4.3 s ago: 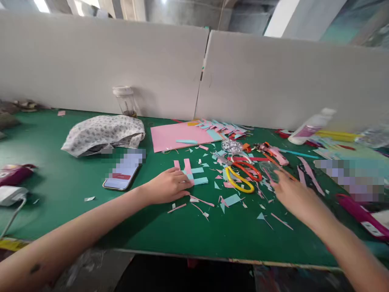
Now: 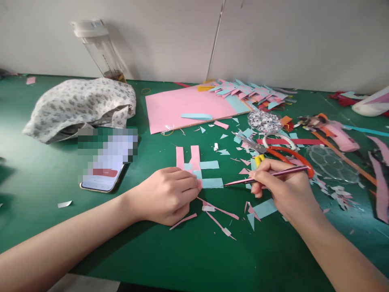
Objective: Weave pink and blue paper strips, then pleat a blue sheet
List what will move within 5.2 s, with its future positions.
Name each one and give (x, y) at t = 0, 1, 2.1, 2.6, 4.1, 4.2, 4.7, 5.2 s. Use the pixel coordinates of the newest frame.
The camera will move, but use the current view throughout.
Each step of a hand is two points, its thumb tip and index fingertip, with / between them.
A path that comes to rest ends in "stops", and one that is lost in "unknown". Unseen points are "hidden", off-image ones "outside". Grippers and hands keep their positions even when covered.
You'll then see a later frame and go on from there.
pink craft knife: (266, 176) (244, 181) (254, 178) (248, 181) (243, 183) (242, 183) (250, 180) (263, 177)
right hand: (249, 171)/(258, 182) (230, 174)/(237, 186) (238, 172)/(247, 184) (233, 175)/(241, 186) (230, 178)/(236, 189) (229, 178)/(235, 189) (234, 174)/(242, 185) (245, 173)/(254, 184)

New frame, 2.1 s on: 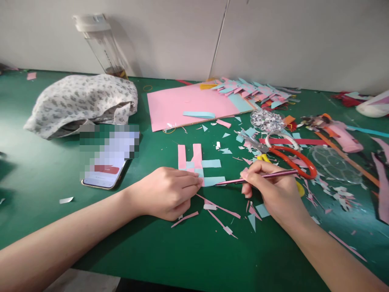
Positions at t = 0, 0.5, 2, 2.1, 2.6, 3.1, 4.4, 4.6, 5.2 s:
pink craft knife: (257, 178) (252, 180) (247, 182) (246, 182) (253, 179) (267, 177) (236, 175) (222, 195) (259, 162)
woven pink and blue paper strips: (196, 169) (197, 168) (197, 168) (197, 168) (196, 168) (196, 168) (188, 171) (189, 171) (220, 149)
left hand: (190, 193)/(204, 189) (190, 194)/(204, 190) (190, 193)/(203, 188) (191, 194)/(204, 189) (191, 193)/(203, 188) (190, 194)/(203, 189) (199, 203)/(204, 165) (192, 197)/(202, 171) (189, 160)/(184, 129)
right hand: (241, 171)/(250, 183) (236, 174)/(244, 185) (233, 176)/(239, 187) (232, 176)/(238, 187) (237, 172)/(245, 184) (248, 172)/(257, 183) (211, 185)/(219, 168) (215, 192)/(207, 191) (232, 159)/(245, 149)

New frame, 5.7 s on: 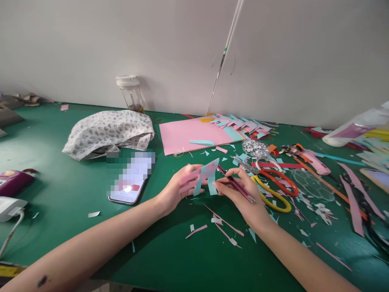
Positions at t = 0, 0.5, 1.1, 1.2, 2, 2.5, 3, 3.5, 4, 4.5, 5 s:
pink craft knife: (236, 184) (235, 186) (247, 181) (241, 187) (248, 179) (253, 173) (252, 188) (245, 188) (244, 189) (251, 190) (261, 189)
woven pink and blue paper strips: (207, 174) (200, 173) (205, 176) (205, 177) (216, 167) (211, 194) (208, 197) stops
left hand: (190, 164)/(203, 167) (207, 180)/(201, 172) (209, 185)/(205, 178) (209, 185)/(205, 178) (206, 182)/(203, 166) (209, 207)/(221, 192) (204, 198)/(212, 196) stops
right hand: (218, 182)/(229, 177) (216, 187)/(226, 181) (230, 178)/(240, 174) (224, 182)/(233, 179) (231, 177)/(242, 171) (243, 164)/(236, 167) (234, 186)/(231, 187) (229, 187)/(233, 192) (229, 187)/(233, 193) (233, 187)/(240, 194) (242, 185)/(249, 192)

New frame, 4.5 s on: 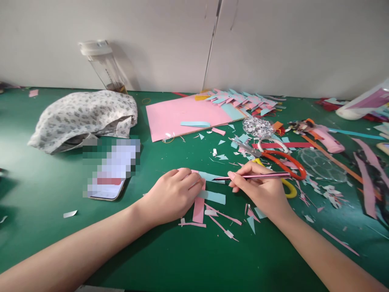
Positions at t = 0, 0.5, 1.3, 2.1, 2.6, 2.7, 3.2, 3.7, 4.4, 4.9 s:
pink craft knife: (252, 177) (265, 174) (279, 169) (248, 200) (256, 202) (261, 189) (246, 182) (251, 173) (250, 180) (253, 181)
woven pink and blue paper strips: (201, 188) (201, 188) (206, 194) (205, 193) (206, 193) (206, 192) (206, 194) (207, 195) (200, 207) (200, 206)
left hand: (197, 190)/(202, 183) (197, 190)/(203, 184) (199, 195)/(202, 185) (200, 195)/(201, 186) (199, 195)/(201, 186) (199, 194)/(202, 181) (202, 192)/(204, 174) (210, 178)/(209, 170) (213, 178)/(210, 181) (214, 178)/(211, 181)
right hand: (230, 174)/(239, 182) (241, 171)/(250, 179) (259, 159)/(255, 165) (223, 188)/(228, 192) (228, 187)/(233, 187) (241, 174)/(237, 166) (223, 176)/(228, 171) (221, 171)/(231, 162) (218, 181)/(230, 167) (223, 179)/(235, 167)

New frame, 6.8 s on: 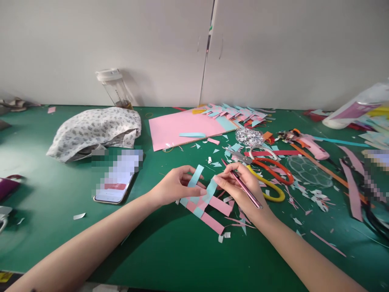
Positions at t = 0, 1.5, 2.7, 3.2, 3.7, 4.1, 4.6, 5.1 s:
pink craft knife: (242, 185) (238, 192) (249, 193) (254, 193) (267, 186) (232, 174) (226, 177) (226, 177)
woven pink and blue paper strips: (202, 199) (196, 190) stops
left hand: (207, 192)/(200, 180) (191, 200)/(201, 200) (190, 200)/(201, 199) (191, 199)/(200, 199) (190, 199)/(202, 199) (188, 201)/(199, 202) stops
right hand: (216, 178)/(226, 175) (221, 192)/(223, 192) (230, 197)/(231, 195) (234, 197)/(238, 198) (246, 191)/(248, 188) (222, 172)/(225, 175) (215, 177)/(226, 178) (215, 177)/(227, 178)

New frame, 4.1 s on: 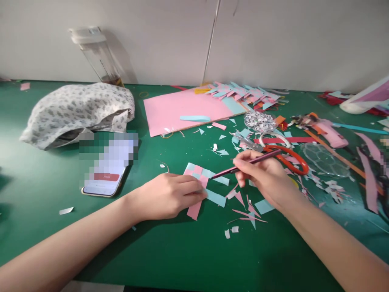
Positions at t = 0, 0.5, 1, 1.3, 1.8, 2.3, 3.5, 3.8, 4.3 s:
pink craft knife: (246, 165) (237, 167) (237, 167) (237, 168) (249, 158) (259, 157) (253, 169) stops
woven pink and blue paper strips: (199, 183) (198, 183) (198, 183) (198, 183) (198, 182) (198, 188) (210, 169) stops
left hand: (192, 194)/(204, 195) (191, 195)/(204, 196) (191, 195)/(204, 196) (191, 195)/(204, 196) (192, 193)/(204, 195) (201, 185)/(197, 174) (216, 182)/(206, 164) (215, 184)/(205, 165) (215, 184)/(205, 167)
right hand: (234, 162)/(236, 165) (224, 168)/(237, 169) (224, 168)/(237, 169) (225, 168)/(237, 169) (236, 156)/(245, 160) (239, 155)/(244, 155) (223, 178)/(239, 172) stops

